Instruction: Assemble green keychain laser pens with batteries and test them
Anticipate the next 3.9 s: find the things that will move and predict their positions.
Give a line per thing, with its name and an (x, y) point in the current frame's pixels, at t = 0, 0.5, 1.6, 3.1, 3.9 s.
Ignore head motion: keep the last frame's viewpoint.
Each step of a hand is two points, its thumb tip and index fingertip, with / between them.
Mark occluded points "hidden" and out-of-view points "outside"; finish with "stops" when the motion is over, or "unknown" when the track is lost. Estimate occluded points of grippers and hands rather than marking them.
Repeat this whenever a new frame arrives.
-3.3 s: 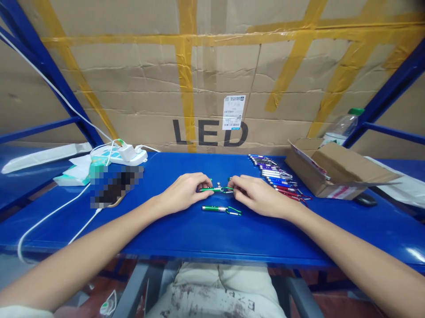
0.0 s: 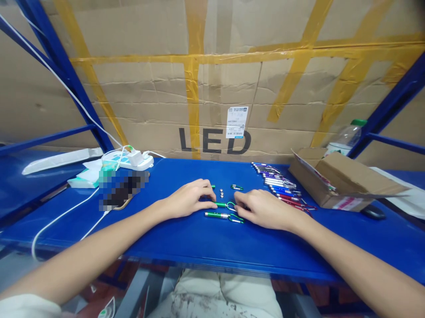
left hand: (218, 206)/(216, 203) (220, 208)/(216, 205) (217, 197)/(214, 198) (207, 192)/(207, 192) (211, 191)/(209, 190)
right hand: (237, 206)/(242, 210) (236, 202)/(239, 205) (240, 190)/(234, 186) (240, 192)/(240, 196) (239, 189)/(241, 193)

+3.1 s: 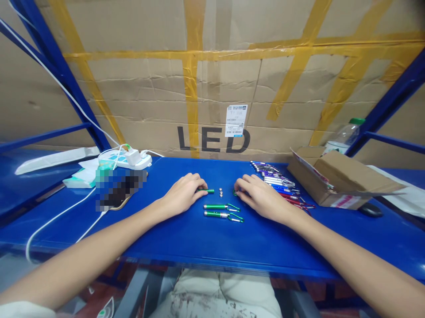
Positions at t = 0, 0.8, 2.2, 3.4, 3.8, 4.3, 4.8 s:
left hand: (207, 191)/(206, 191) (210, 190)/(208, 189) (211, 191)/(210, 190) (213, 189)/(211, 187) stops

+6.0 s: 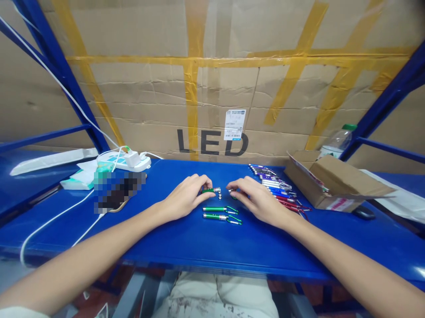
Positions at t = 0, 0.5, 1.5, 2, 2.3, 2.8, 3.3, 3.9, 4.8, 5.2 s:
green laser pen barrel: (212, 190) (214, 190) (217, 194) (217, 195) (217, 196) (218, 197) (218, 198) (217, 196) (219, 194) (213, 187)
green end cap with carabiner: (232, 192) (231, 192) (224, 196) (224, 196) (224, 197) (224, 198) (224, 199) (224, 198) (225, 194) (235, 194)
left hand: (215, 193)/(210, 190) (216, 194)/(215, 192) (217, 198)/(218, 196) (218, 198)/(218, 197) (217, 199)/(220, 196) (218, 200)/(220, 199) (219, 201)/(220, 201) (218, 200)/(220, 196) (221, 189)/(209, 205) (214, 185)/(213, 188)
right hand: (233, 192)/(227, 192) (232, 193)/(227, 193) (230, 198)/(229, 197) (230, 199)/(229, 199) (229, 199)/(230, 201) (229, 198)/(231, 203) (228, 197)/(231, 203) (223, 199)/(231, 200) (228, 194)/(230, 196) (235, 189)/(235, 193)

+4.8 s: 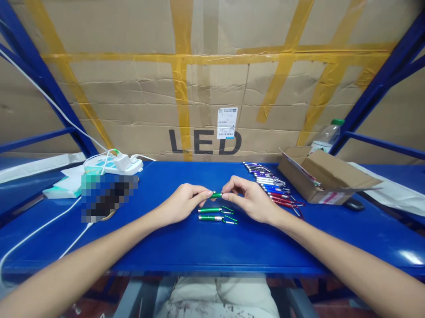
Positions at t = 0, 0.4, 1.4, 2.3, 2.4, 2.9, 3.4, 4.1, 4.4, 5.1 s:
green laser pen barrel: (213, 195) (208, 188) (205, 186) (210, 194) (212, 195) (210, 194) (213, 198) (213, 202) stops
green end cap with carabiner: (220, 195) (230, 194) hidden hidden hidden hidden hidden hidden hidden hidden
silver button battery: hidden (215, 198) (221, 199) (223, 194) (223, 194) (219, 193) (220, 195) (217, 198) (218, 202) hidden
left hand: (215, 190)/(204, 208) (208, 187)/(208, 189) (207, 188)/(208, 186) (212, 197)/(213, 195) (213, 198)/(214, 196) (216, 202)/(215, 199) (216, 204)/(216, 200) (215, 206)/(217, 202) (216, 207)/(218, 203) (217, 208)/(218, 203)
right hand: (223, 194)/(225, 197) (230, 189)/(230, 193) (225, 200)/(219, 202) (224, 196)/(225, 194) (223, 196)/(223, 195) (223, 195)/(220, 194) (222, 196)/(221, 197) (222, 200)/(216, 198) (219, 204)/(214, 196) (217, 206)/(217, 204)

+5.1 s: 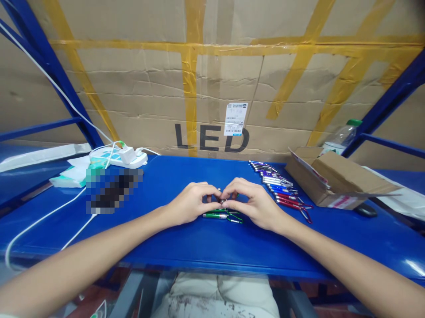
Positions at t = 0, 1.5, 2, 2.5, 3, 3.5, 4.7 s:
green laser pen barrel: (219, 200) (211, 187) (212, 188) (216, 193) (219, 197) stops
left hand: (222, 205)/(223, 201) (213, 191)/(214, 188) (215, 193)/(215, 190) (218, 199)/(220, 194) (221, 202)/(223, 197) stops
right hand: (222, 203)/(223, 202) (232, 194)/(215, 192) (228, 200)/(228, 203) (229, 194)/(232, 196) (225, 198)/(225, 198) (228, 195)/(222, 195) (224, 197)/(225, 199)

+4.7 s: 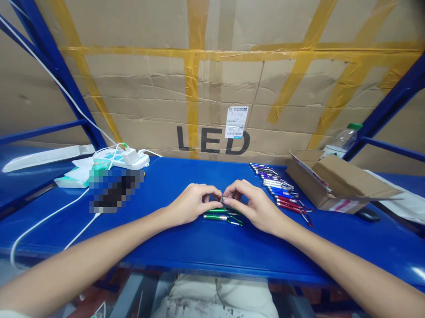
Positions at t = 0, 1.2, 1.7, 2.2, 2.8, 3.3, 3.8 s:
green laser pen barrel: (219, 199) (218, 196) (215, 190) (217, 193) (219, 196) stops
left hand: (223, 204)/(224, 200) (221, 199)/(222, 198) (216, 195)/(217, 192) (218, 199)/(219, 196) (220, 202)/(221, 198) stops
right hand: (225, 199)/(225, 201) (232, 189)/(221, 184) (228, 199)/(223, 198) (230, 194)/(231, 197) (229, 195)/(230, 198) (227, 198)/(226, 199) (226, 201)/(221, 200)

